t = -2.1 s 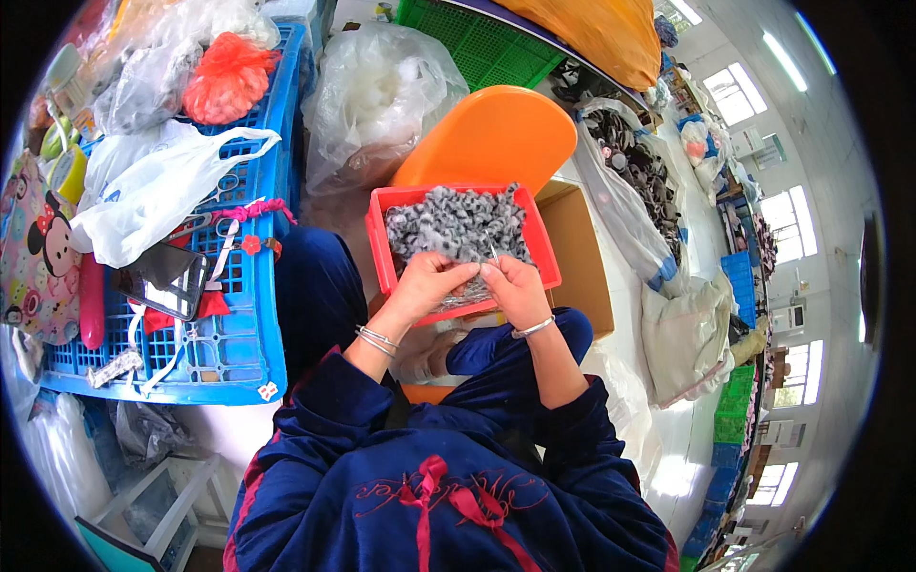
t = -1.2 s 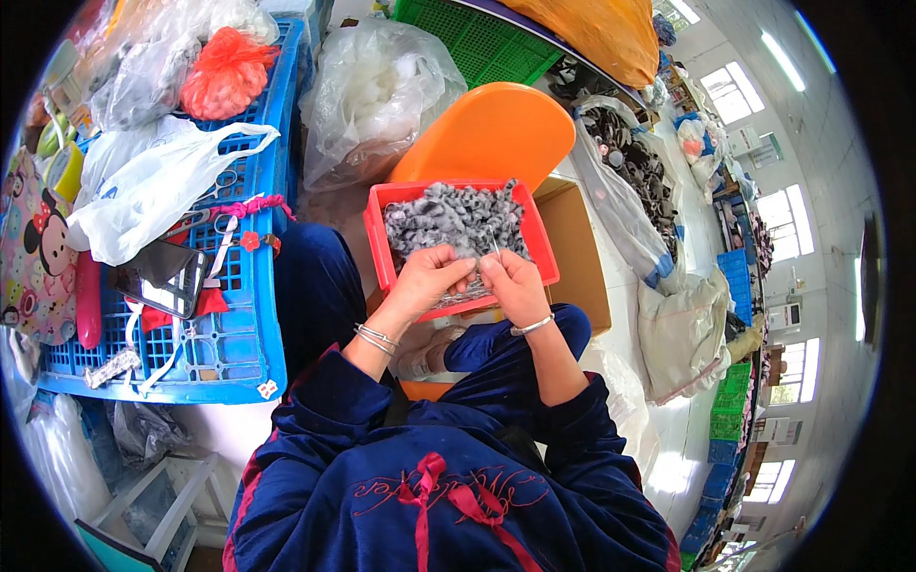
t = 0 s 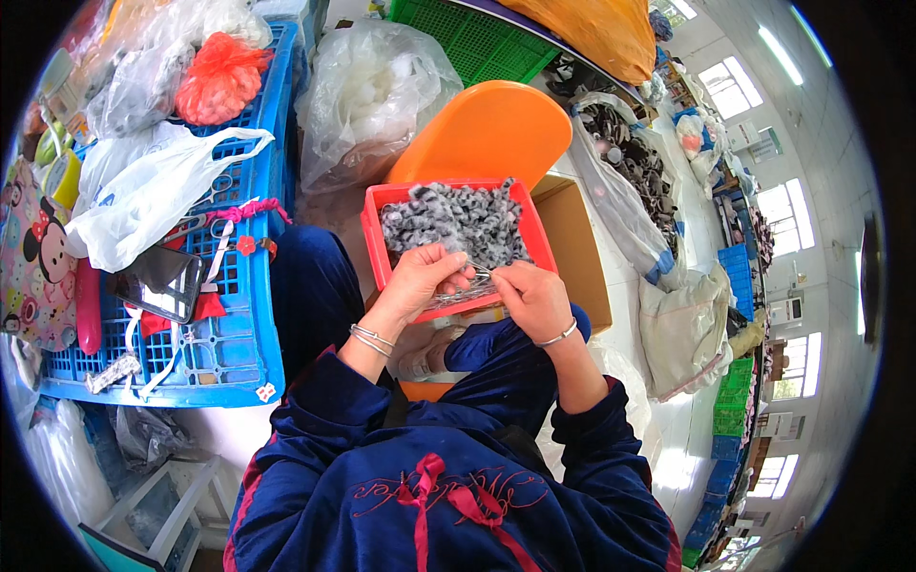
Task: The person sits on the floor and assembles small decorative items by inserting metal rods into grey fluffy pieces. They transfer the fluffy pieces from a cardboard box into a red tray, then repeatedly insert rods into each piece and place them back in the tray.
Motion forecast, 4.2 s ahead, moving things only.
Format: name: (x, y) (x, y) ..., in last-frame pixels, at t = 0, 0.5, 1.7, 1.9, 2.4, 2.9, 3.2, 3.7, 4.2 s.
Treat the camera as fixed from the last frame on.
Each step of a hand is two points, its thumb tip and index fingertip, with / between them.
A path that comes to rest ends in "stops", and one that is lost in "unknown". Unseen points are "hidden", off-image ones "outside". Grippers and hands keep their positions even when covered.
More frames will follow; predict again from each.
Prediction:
grey striped fluffy strip: (445, 236) (448, 237) (451, 254) (467, 270) (461, 271) (447, 289) (431, 270) (436, 273) (437, 276)
left hand: (459, 256)/(460, 267) (464, 257)/(456, 272) (472, 259)/(468, 273) (468, 260)/(465, 277) (476, 272)/(473, 286) (479, 274)/(481, 269) (473, 265)/(477, 263) (476, 269)/(484, 254) (476, 270)/(485, 256)
right hand: (499, 280)/(497, 278) (484, 281)/(480, 281) (486, 282)/(484, 285) (495, 284)/(490, 285) (489, 281)/(485, 283) (483, 266)/(491, 267) (490, 266)/(481, 271) stops

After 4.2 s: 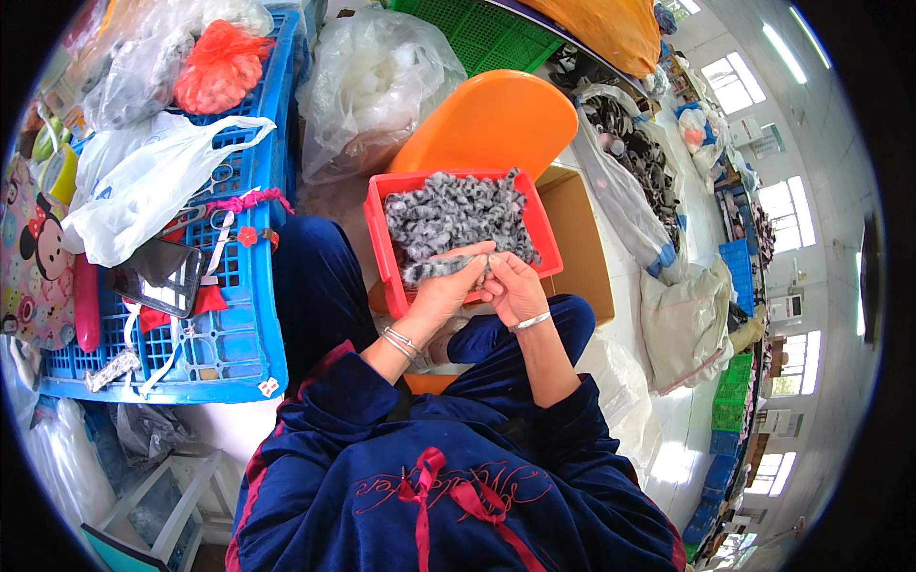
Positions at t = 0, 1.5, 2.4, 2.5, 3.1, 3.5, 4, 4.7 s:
grey striped fluffy strip: (442, 267) (448, 270) (450, 272) (449, 272) (451, 268) (572, 211) hidden hidden
grey striped fluffy strip: hidden hidden hidden hidden hidden hidden (498, 207) (488, 253)
left hand: (481, 261)/(490, 247) (485, 267)/(480, 282) (489, 267)/(488, 278) (489, 267)/(486, 279) (490, 271)/(487, 288) (484, 264)/(487, 278) (482, 266)/(484, 278) (488, 276)/(492, 277)
right hand: (496, 256)/(491, 263) (497, 261)/(491, 285) (500, 258)/(490, 276) (499, 259)/(490, 277) (496, 261)/(485, 281) (600, 228)/(579, 250) (494, 223)/(489, 208) (488, 257)/(498, 266)

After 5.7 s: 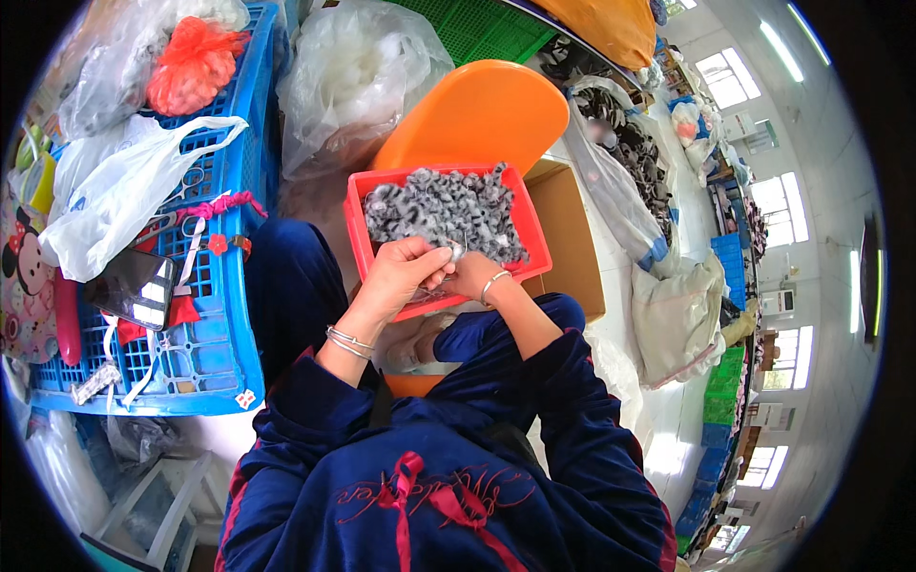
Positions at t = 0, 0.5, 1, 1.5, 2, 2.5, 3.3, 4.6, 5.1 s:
grey striped fluffy strip: (439, 235) (424, 227) (417, 219) (409, 215) (404, 211) (405, 207) (400, 206) (404, 206) (410, 206)
metal tweezers: (481, 262) (481, 262) (481, 262) (481, 262) hidden hidden (479, 268) (429, 199) (152, 367)
left hand: (444, 251)/(444, 262) (441, 245)/(441, 255) (436, 236)/(435, 254) (433, 236)/(437, 248) (431, 234)/(434, 246) (433, 232)/(432, 248) (430, 231)/(429, 247) (437, 230)/(438, 245) (440, 227)/(439, 244)
right hand: (447, 287)/(445, 280) (459, 269)/(456, 267) (483, 239)/(480, 241) (483, 276)/(482, 275) (481, 274)/(487, 273) (490, 272)/(490, 269) (495, 278)/(493, 269) (489, 227)/(488, 211) (224, 352)/(221, 333)

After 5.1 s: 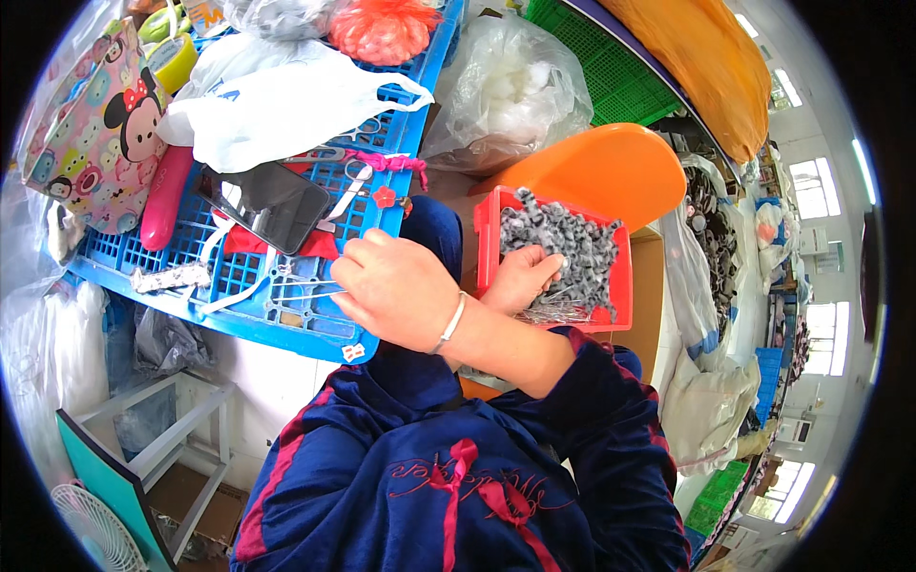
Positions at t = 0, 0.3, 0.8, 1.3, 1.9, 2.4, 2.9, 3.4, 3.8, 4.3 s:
grey striped fluffy strip: (541, 229) (539, 226) (533, 211) hidden hidden (520, 213) (516, 214) (533, 240) (544, 248) (548, 255)
thin metal rod: hidden hidden hidden hidden hidden hidden (548, 297) (596, 255) (578, 277) (579, 281)
metal tweezers: (308, 289) (319, 231) (314, 139) (316, 117) (317, 142) hidden hidden hidden hidden hidden
left hand: (561, 257)/(555, 271) (556, 256)/(549, 271) (543, 259)/(559, 253) (541, 252)/(555, 242) (536, 255)/(554, 246) (546, 240)/(541, 255) (542, 244)/(536, 257) (554, 270)/(548, 277) (561, 277)/(561, 280) (559, 278)/(557, 281)
right hand: (343, 300)/(349, 281) (347, 252)/(353, 238) (333, 142)/(333, 132) (357, 120)/(351, 106) (346, 141)/(339, 126) (584, 261)/(583, 257) (564, 295)/(562, 294) (612, 241)/(604, 241) (590, 287)/(588, 282) (591, 289)/(591, 286)

